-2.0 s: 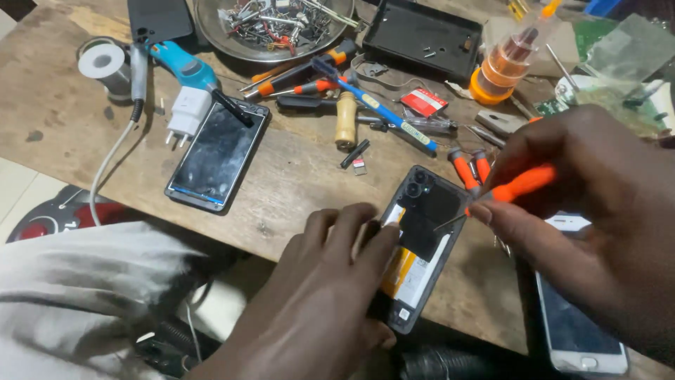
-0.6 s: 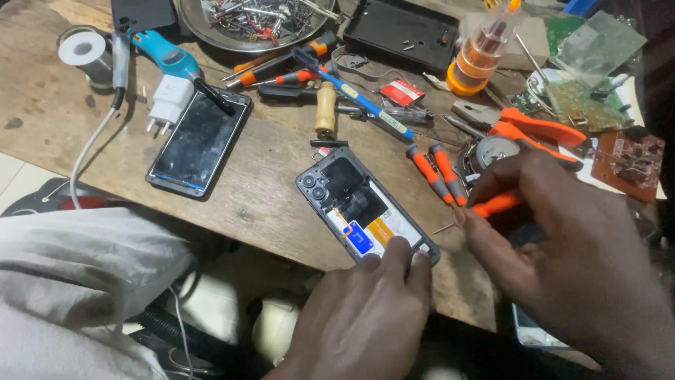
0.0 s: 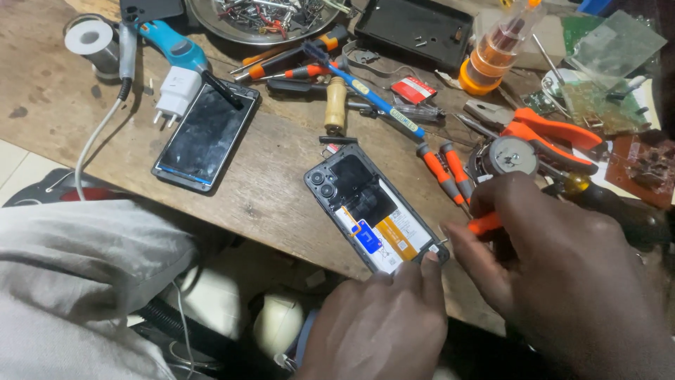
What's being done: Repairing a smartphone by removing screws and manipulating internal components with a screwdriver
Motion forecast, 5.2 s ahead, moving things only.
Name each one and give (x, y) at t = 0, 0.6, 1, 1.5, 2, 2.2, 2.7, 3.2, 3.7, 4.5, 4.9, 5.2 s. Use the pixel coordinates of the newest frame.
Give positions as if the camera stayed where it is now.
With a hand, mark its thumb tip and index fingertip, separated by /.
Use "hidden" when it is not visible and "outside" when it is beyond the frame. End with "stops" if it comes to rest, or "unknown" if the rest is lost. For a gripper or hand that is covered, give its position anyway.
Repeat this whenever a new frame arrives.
orange and grey precision screwdriver: (483, 225) (477, 217) (473, 219) (469, 220) (468, 221) (473, 217) (473, 220) (474, 224) (472, 227) (481, 226) (480, 230) (482, 223)
left hand: (422, 298)/(427, 255) (411, 297)/(423, 252) (413, 288)/(422, 262) (413, 285)/(417, 269) (404, 292)/(417, 266) (409, 286)/(418, 263) (410, 285)/(421, 261) (409, 286)/(419, 267) (411, 287)/(422, 263) (407, 292)/(423, 260) (412, 289)/(425, 261) (397, 290)/(417, 273)
right hand: (452, 240)/(483, 212) (440, 227)/(483, 205) (457, 245)/(469, 209) (448, 245)/(472, 212) (448, 245)/(467, 212) (439, 222)/(480, 196) (446, 230)/(472, 204) (451, 235)/(463, 215) (485, 260)/(455, 215) (465, 246)/(470, 228) (463, 251)/(463, 231) (455, 238)/(477, 209)

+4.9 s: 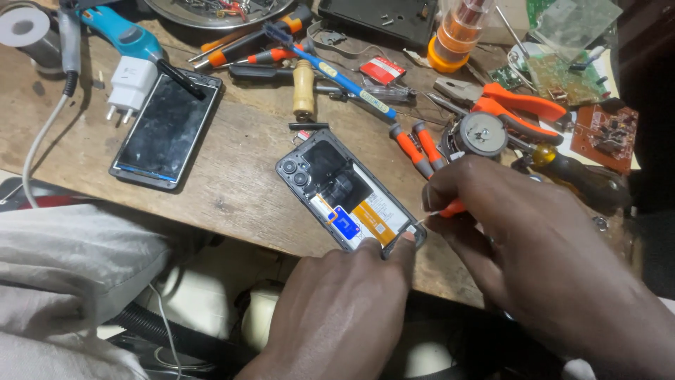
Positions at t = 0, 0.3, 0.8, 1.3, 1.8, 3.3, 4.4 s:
orange and grey precision screwdriver: (454, 209) (456, 201) (465, 204) (488, 191) (543, 169) (476, 203) (457, 204)
left hand: (392, 274)/(404, 244) (377, 276)/(396, 257) (380, 258)/(387, 257) (418, 228)/(403, 237) (451, 207)/(440, 189) (359, 264)/(385, 213) (360, 231)/(382, 214)
right hand: (439, 231)/(438, 211) (431, 218)/(450, 188) (450, 227)/(445, 201) (467, 209)/(486, 187) (515, 186)/(572, 147) (446, 223)/(461, 199) (418, 213)/(461, 187)

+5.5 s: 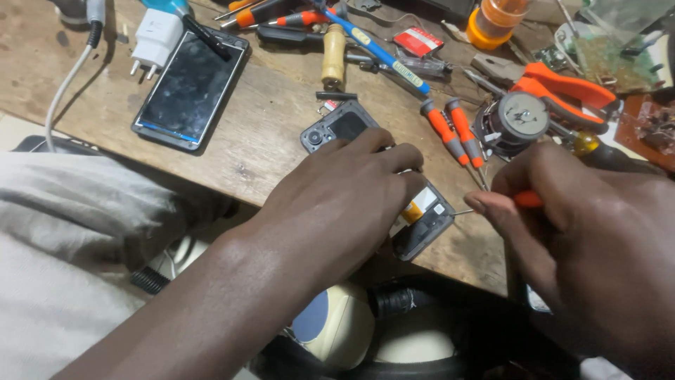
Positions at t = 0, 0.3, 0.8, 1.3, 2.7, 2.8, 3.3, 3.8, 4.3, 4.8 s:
orange and grey precision screwdriver: (521, 199) (513, 207) (508, 204) (513, 194) (516, 195) (520, 193) (519, 193) (524, 198) (524, 203) (523, 197)
left hand: (380, 213)/(421, 188) (382, 214)/(416, 194) (396, 210)/(419, 203) (390, 213)/(418, 196) (395, 214)/(408, 206) (388, 212)/(411, 199) (395, 209)/(411, 201) (396, 211)/(411, 206) (401, 210)/(411, 205) (401, 212)/(410, 204)
right hand: (471, 196)/(511, 203) (479, 216)/(496, 205) (463, 203)/(509, 198) (458, 189)/(512, 166) (464, 215)/(528, 174) (479, 194)/(525, 180) (478, 207)/(516, 176) (478, 212)/(509, 207) (499, 217)/(506, 215) (476, 223)/(511, 192)

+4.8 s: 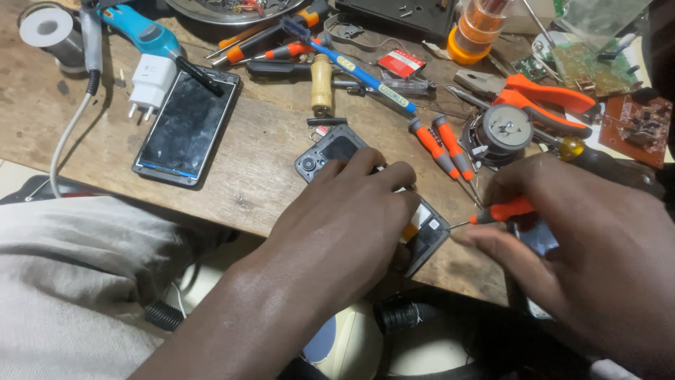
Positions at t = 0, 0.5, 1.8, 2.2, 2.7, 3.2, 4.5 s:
opened smartphone with exposed battery: (372, 201) (373, 198) (396, 197) (377, 202) (370, 200) stops
orange and grey precision screwdriver: (503, 212) (516, 211) (648, 148) (510, 215) (481, 215) (476, 226) (470, 216)
left hand: (390, 231)/(398, 223) (414, 234)/(428, 228) (451, 139)/(428, 158) (388, 287)/(386, 276) (381, 278)/(391, 275) (379, 297)/(402, 262) (365, 294)/(416, 255)
right hand: (460, 240)/(491, 208) (487, 226)/(506, 221) (613, 156)/(672, 140) (479, 221)/(504, 206) (452, 224)/(478, 202) (429, 230)/(464, 225) (428, 225)/(465, 209)

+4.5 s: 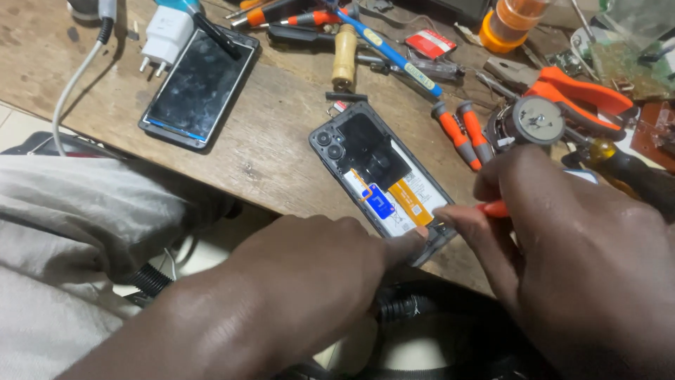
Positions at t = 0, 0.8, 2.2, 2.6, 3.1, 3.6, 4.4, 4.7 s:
opened smartphone with exposed battery: (384, 183) (393, 181) (396, 180) (399, 183) (392, 186) (392, 186) (389, 183) (391, 189)
orange and grey precision screwdriver: (496, 210) (500, 210) (521, 212) (531, 203) (643, 182) outside (655, 178) (666, 174)
left hand: (375, 281)/(430, 247) (361, 280)/(452, 239) (372, 310)/(445, 235) (410, 253)/(421, 245) (505, 200)/(502, 203) (443, 179)/(449, 192) (452, 224)/(456, 219) (443, 218)/(473, 199)
right hand: (449, 216)/(490, 203) (452, 231)/(505, 193) (495, 221)/(503, 221) (497, 221)/(530, 187) (613, 178)/(626, 171) (629, 180)/outside (604, 189)/(650, 164) (626, 182)/(670, 162)

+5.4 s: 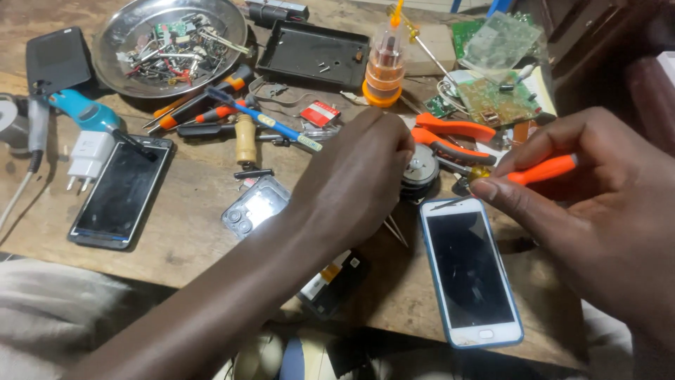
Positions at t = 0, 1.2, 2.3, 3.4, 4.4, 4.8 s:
orange and grey precision screwdriver: (508, 182) (388, 269) (367, 290) (391, 283) (347, 300) (363, 293)
left hand: (402, 151)/(400, 161) (304, 309)/(270, 210) (311, 312)/(268, 206) (315, 311)/(266, 204) (312, 309)/(270, 201) (304, 302)/(272, 198)
right hand: (478, 181)/(517, 169) (362, 284)/(399, 295) (343, 298)/(375, 307) (367, 311)/(379, 282) (325, 303)/(334, 315) (352, 304)/(339, 303)

